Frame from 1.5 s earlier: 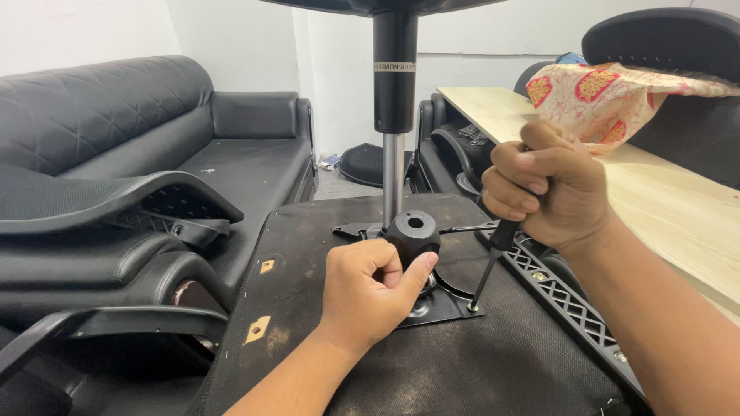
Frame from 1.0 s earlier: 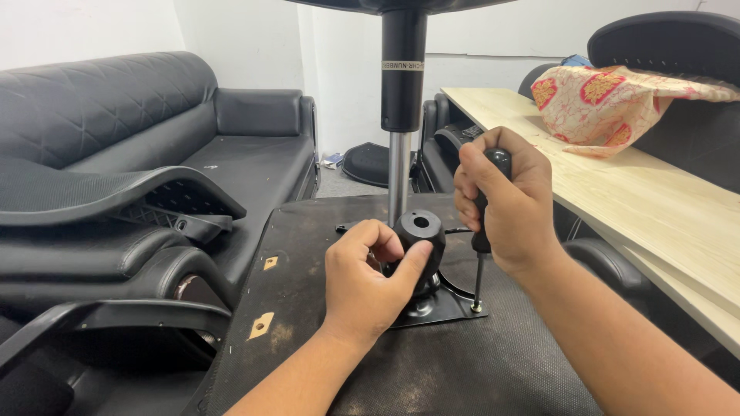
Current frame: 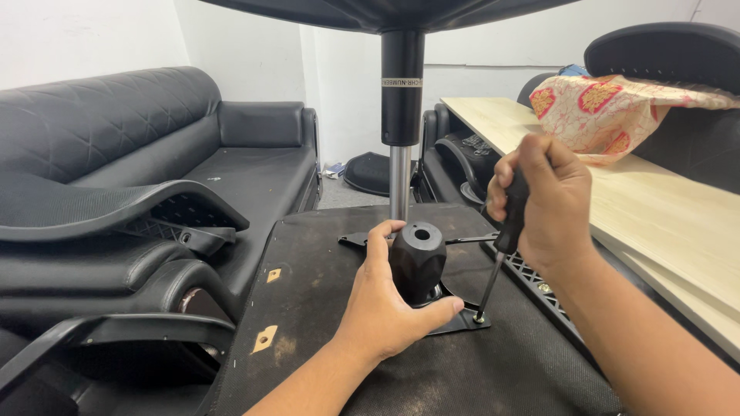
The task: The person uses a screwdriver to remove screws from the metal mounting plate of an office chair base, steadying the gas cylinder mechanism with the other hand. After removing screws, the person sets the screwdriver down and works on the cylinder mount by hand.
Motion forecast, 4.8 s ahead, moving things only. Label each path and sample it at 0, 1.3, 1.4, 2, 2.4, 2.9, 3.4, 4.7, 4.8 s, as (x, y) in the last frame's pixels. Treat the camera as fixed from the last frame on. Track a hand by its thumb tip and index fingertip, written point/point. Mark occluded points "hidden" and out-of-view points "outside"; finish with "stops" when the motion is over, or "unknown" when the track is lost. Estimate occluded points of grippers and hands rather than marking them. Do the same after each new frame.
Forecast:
black-handled screwdriver: (509, 237) (506, 240) (504, 241) (491, 240) (490, 237) (482, 234) (479, 231) (490, 237) (491, 236)
left hand: (461, 306)/(402, 223) (452, 295)/(403, 238) (451, 296)/(404, 239) (458, 304)/(405, 240) (458, 298)/(405, 239) (445, 294)/(402, 238) (443, 291)/(394, 231) (444, 294)/(399, 239) (449, 296)/(403, 235)
right hand: (533, 131)/(518, 165) (539, 126)/(495, 168) (538, 122)/(491, 161) (490, 148)/(488, 150) (496, 154)/(490, 151) (502, 151)/(483, 154) (481, 156)/(478, 143) (513, 159)/(493, 151) (519, 155)/(494, 152)

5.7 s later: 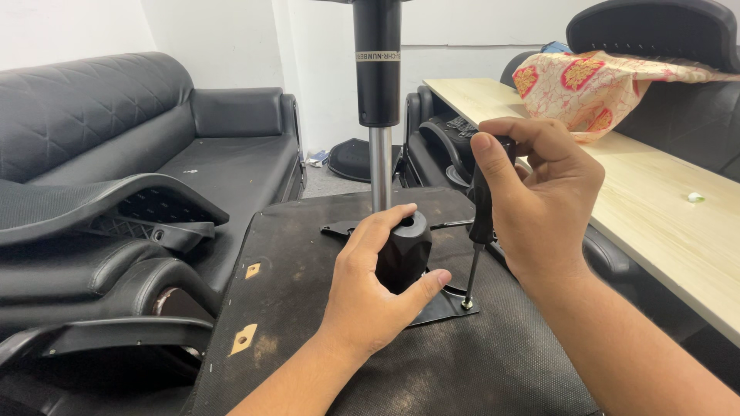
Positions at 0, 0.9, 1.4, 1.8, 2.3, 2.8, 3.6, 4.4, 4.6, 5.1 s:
left hand: (445, 276)/(413, 208) (443, 283)/(404, 216) (448, 296)/(403, 206) (448, 304)/(403, 209) (448, 301)/(410, 204) (447, 296)/(408, 203) (439, 291)/(409, 205) (439, 293)/(410, 205) (437, 290)/(410, 205) (436, 286)/(410, 206)
right hand: (478, 139)/(481, 130) (495, 137)/(482, 128) (498, 136)/(485, 124) (493, 136)/(485, 126) (488, 138)/(492, 131) (494, 137)/(495, 131) (500, 135)/(496, 125) (500, 134)/(488, 122) (487, 138)/(489, 126) (501, 133)/(491, 121)

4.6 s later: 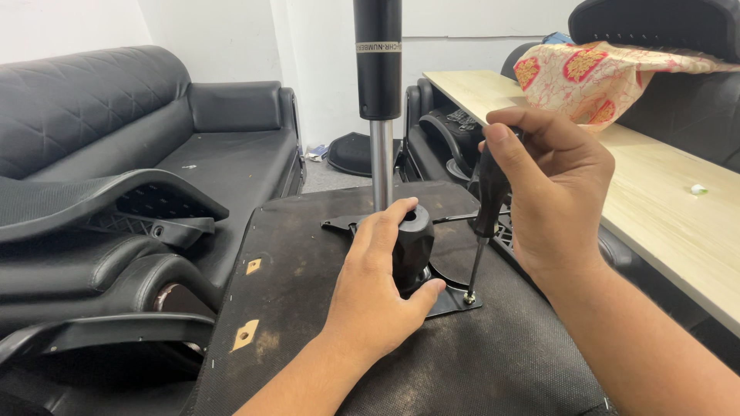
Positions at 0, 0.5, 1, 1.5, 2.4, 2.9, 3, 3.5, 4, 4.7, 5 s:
left hand: (441, 287)/(413, 201) (440, 283)/(412, 201) (437, 283)/(411, 201) (458, 300)/(411, 201) (460, 236)/(390, 209) (439, 238)/(407, 210) (438, 241)/(410, 218) (434, 251)/(410, 219) (453, 244)/(395, 199) (538, 328)/(463, 232) (508, 309)/(487, 270)
right hand: (492, 131)/(494, 118) (506, 125)/(496, 113) (486, 138)/(487, 124) (485, 131)/(485, 119) (502, 132)/(488, 119) (495, 139)/(491, 118) (493, 138)/(490, 118) (497, 140)/(499, 116) (471, 147)/(476, 126) (486, 145)/(483, 135) (502, 135)/(485, 127)

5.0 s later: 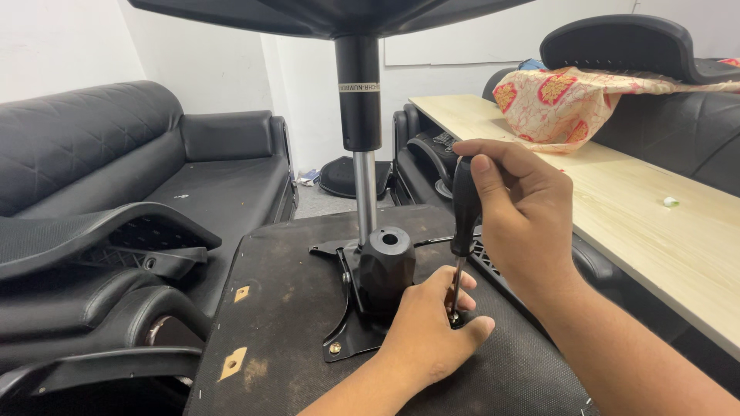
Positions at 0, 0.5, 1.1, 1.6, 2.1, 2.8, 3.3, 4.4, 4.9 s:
left hand: (490, 324)/(470, 286) (461, 314)/(446, 310) (491, 352)/(452, 316) (462, 316)/(451, 315) (465, 315)/(453, 315) (466, 316)/(453, 316) (465, 314)/(447, 313) (488, 341)/(446, 322) (471, 321)/(448, 313)
right hand: (474, 162)/(458, 154) (474, 164)/(467, 146) (481, 163)/(470, 149) (470, 160)/(464, 135) (467, 159)/(458, 144) (486, 158)/(454, 154) (457, 164)/(455, 144) (471, 169)/(462, 152) (462, 162)/(449, 144)

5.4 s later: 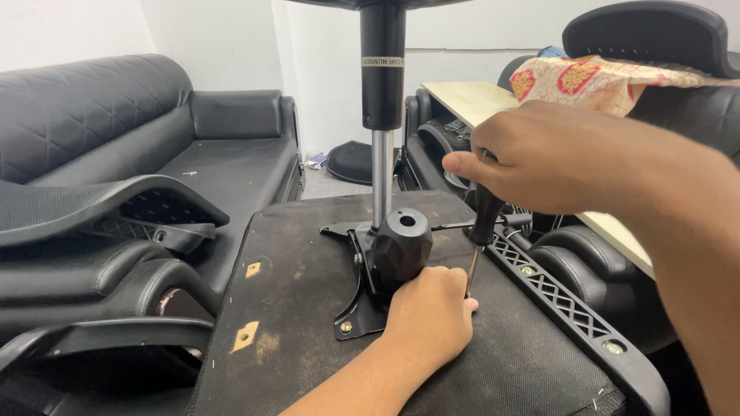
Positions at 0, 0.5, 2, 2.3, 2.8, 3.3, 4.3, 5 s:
left hand: (475, 303)/(456, 302) (474, 307)/(457, 304) (486, 321)/(461, 305) (495, 349)/(461, 305) (493, 330)/(462, 299) (498, 333)/(461, 304) (477, 310)/(459, 303) (475, 309)/(455, 300)
right hand: (449, 161)/(501, 183) (465, 202)/(505, 180) (483, 82)/(507, 150) (496, 92)/(512, 161) (508, 85)/(518, 154) (499, 88)/(515, 157) (442, 129)/(453, 176) (449, 174)/(483, 183)

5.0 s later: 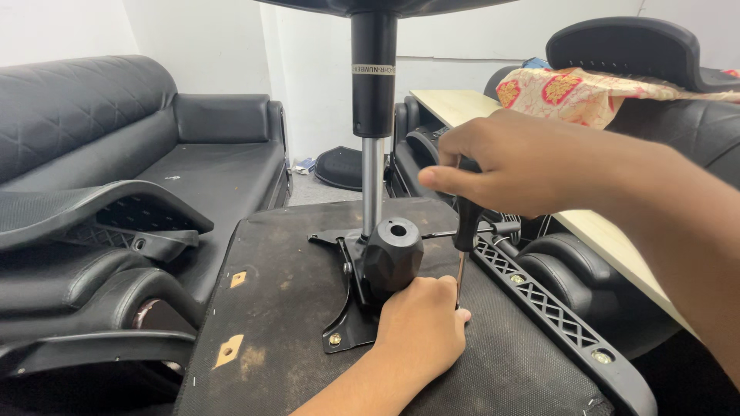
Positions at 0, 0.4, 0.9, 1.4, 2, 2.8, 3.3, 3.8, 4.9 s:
black-handled screwdriver: (466, 232) (471, 232) (462, 231) (472, 236) (487, 241) (476, 229) (470, 224) (484, 227) (459, 230)
left hand: (467, 316)/(447, 307) (465, 316)/(443, 308) (462, 319)/(441, 309) (465, 322)/(442, 314) (467, 314)/(447, 310) (467, 313)/(448, 307) (468, 313)/(449, 307) (469, 313)/(448, 308) (487, 349)/(447, 310)
right hand: (442, 179)/(476, 188) (465, 207)/(461, 206) (446, 209)/(449, 205) (459, 191)/(469, 192) (486, 212)/(502, 206) (469, 194)/(490, 192) (472, 178)/(458, 168) (487, 193)/(479, 198) (478, 95)/(485, 186)

